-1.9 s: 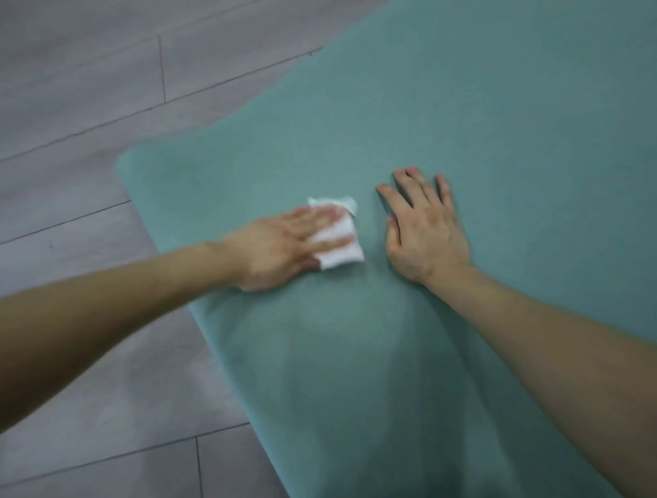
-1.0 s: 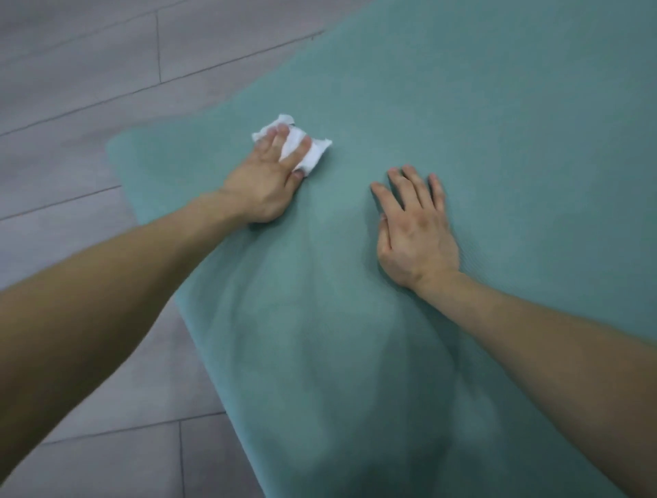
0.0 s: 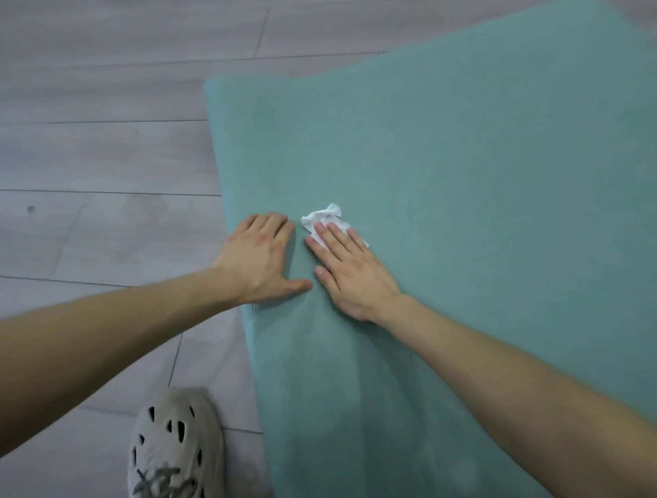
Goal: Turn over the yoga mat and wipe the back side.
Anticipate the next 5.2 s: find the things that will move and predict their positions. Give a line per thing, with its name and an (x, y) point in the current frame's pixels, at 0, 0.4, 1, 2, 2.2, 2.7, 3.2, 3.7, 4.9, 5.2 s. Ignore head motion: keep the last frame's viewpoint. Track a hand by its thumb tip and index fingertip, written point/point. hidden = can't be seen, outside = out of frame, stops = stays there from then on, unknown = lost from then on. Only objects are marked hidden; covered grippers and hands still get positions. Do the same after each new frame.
white cleaning wipe: (330, 224) (384, 164) (351, 222) (419, 272) (314, 331) (332, 370) (502, 334) (424, 392) (536, 381) (392, 388)
left hand: (313, 282)/(287, 230) (321, 286)/(311, 227) (296, 289)/(238, 244) (286, 313)/(236, 283) (291, 324)/(234, 288) (331, 388)/(278, 302) (332, 477)/(342, 381) (329, 478)/(338, 382) (337, 487)/(341, 384) (311, 456)/(318, 363)
right hand: (319, 265)/(311, 234) (368, 193)/(374, 166) (339, 260)/(339, 226) (389, 304)/(414, 265) (309, 380)/(308, 333) (326, 421)/(321, 370) (480, 372)/(478, 339) (428, 416)/(415, 379) (548, 403)/(540, 369) (401, 408)/(384, 385)

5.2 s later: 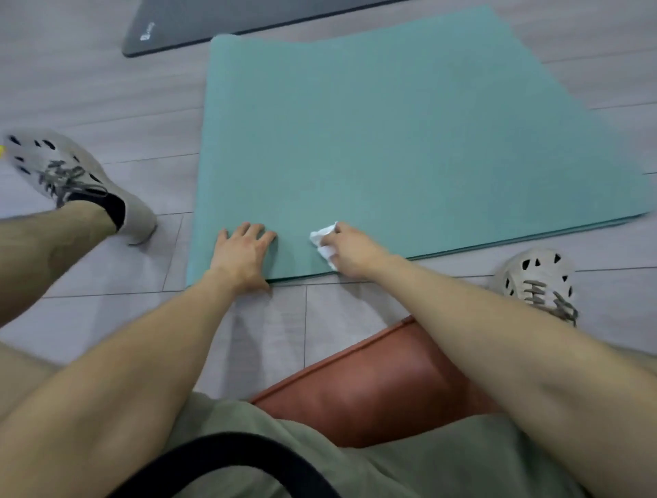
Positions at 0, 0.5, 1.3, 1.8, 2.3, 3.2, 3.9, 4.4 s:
white cleaning wipe: (325, 244) (360, 194) (300, 185) (304, 159) (319, 145) (320, 154) (384, 75) (404, 72)
left hand: (272, 299)/(274, 237) (274, 266)/(270, 216) (303, 189)/(304, 142) (303, 190)/(308, 133) (303, 191)/(310, 132) (307, 138)/(304, 130) (317, 148)/(320, 120) (319, 148)/(321, 120)
right hand: (332, 253)/(321, 247) (359, 205)/(359, 195) (308, 190)/(304, 194) (306, 174)/(304, 174) (325, 154)/(320, 153) (326, 165)/(318, 165) (385, 80)/(381, 80) (403, 72)/(403, 69)

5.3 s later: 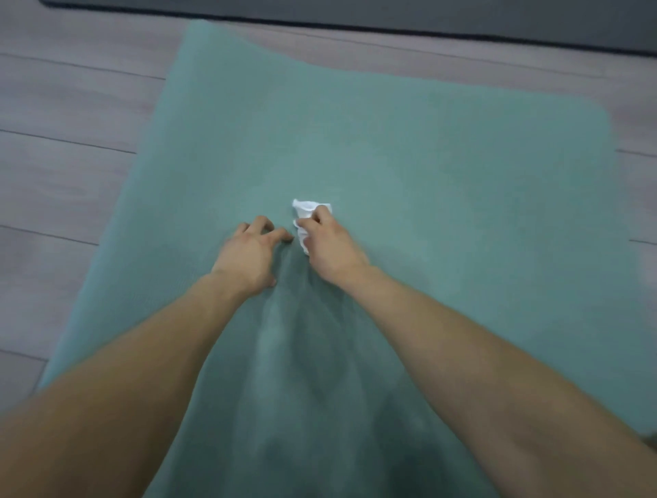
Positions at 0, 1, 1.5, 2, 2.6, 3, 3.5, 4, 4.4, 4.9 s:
white cleaning wipe: (308, 218) (405, 159) (432, 155) (422, 129) (397, 114) (313, 82) (351, 73) (460, 87) (438, 86) (343, 108)
left hand: (274, 285)/(290, 238) (294, 250)/(297, 162) (314, 225)/(312, 160) (314, 224)/(315, 153) (314, 224)/(315, 151) (313, 223)/(314, 150) (313, 222)/(313, 148) (314, 223)/(314, 149) (313, 225)/(315, 150) (372, 233)/(359, 153)
right hand: (308, 240)/(297, 222) (399, 166)/(400, 151) (427, 161)/(423, 153) (414, 136)/(407, 127) (399, 121)/(394, 113) (310, 101)/(306, 95) (349, 84)/(346, 82) (451, 101)/(451, 96) (436, 94)/(431, 84) (342, 121)/(333, 123)

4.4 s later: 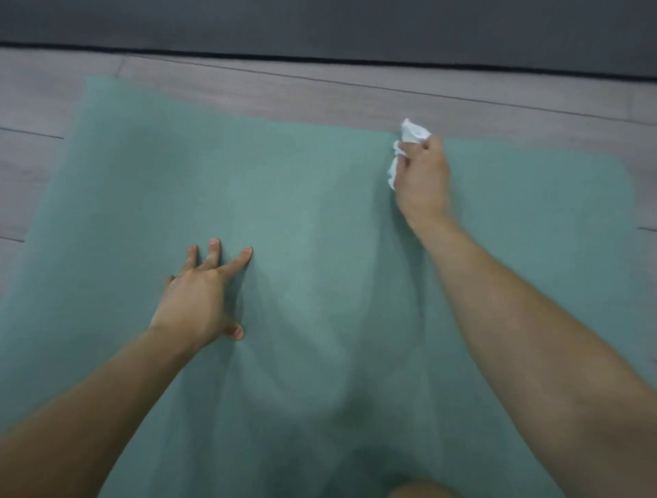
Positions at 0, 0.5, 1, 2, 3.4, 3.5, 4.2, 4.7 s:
white cleaning wipe: (409, 143) (287, 176) (357, 171) (465, 209) (397, 246) (315, 275) (240, 328) (268, 349)
left hand: (246, 336)/(249, 237) (316, 351)/(301, 245) (318, 350)/(304, 245) (299, 431)/(273, 308) (294, 431)/(276, 309) (295, 430)/(270, 326) (253, 424)/(241, 381) (252, 423)/(239, 381)
right hand: (405, 155)/(400, 140) (285, 196)/(278, 191) (345, 182)/(345, 166) (454, 219)/(449, 207) (384, 271)/(378, 247) (317, 301)/(307, 283) (248, 358)/(230, 335) (246, 400)/(261, 339)

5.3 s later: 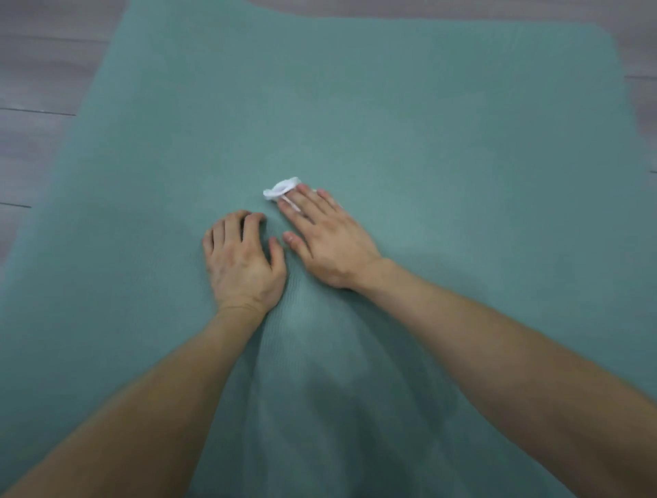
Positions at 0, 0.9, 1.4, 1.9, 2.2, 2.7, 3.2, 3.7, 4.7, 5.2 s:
white cleaning wipe: (285, 192) (337, 161) (303, 234) (281, 253) (434, 136) (388, 214) (320, 275) (267, 354) (298, 346) (311, 350)
left hand: (271, 237)/(259, 220) (274, 258)/(259, 225) (260, 258)/(256, 246) (252, 312)/(247, 283) (255, 313)/(248, 284) (247, 312)/(246, 284) (248, 391)/(234, 308) (251, 421)/(235, 307) (231, 449)/(211, 368) (192, 493)/(163, 383)
right hand: (282, 234)/(279, 198) (321, 197)/(314, 166) (297, 282)/(281, 247) (263, 312)/(258, 268) (400, 158)/(419, 133) (357, 252)/(364, 213) (297, 333)/(296, 282) (255, 431)/(248, 366) (258, 427)/(275, 351) (262, 426)/(290, 349)

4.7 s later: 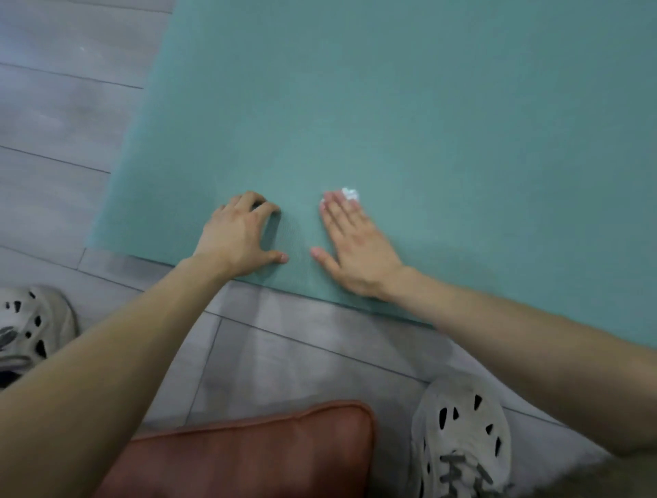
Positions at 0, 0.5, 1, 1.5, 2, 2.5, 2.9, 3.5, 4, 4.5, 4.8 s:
white cleaning wipe: (347, 197) (357, 202) (321, 234) (418, 239) (456, 233) (439, 233) (500, 198) (486, 169) (605, 150) (599, 128) (427, 133)
left hand: (293, 263)/(280, 210) (266, 284)/(246, 215) (243, 292)/(239, 219) (329, 236)/(324, 193) (379, 254)/(381, 180) (417, 268)/(430, 182) (400, 250)/(416, 169) (370, 229)/(395, 139) (374, 226)/(401, 137) (375, 220)/(398, 141) (400, 156)/(420, 75)
right hand: (314, 248)/(327, 204) (315, 252)/(339, 205) (287, 294)/(304, 242) (410, 279)/(403, 241) (434, 272)/(436, 231) (409, 277)/(413, 236) (450, 224)/(474, 193) (439, 196)/(462, 168) (540, 152)/(573, 142) (546, 136)/(573, 120) (396, 170)/(403, 140)

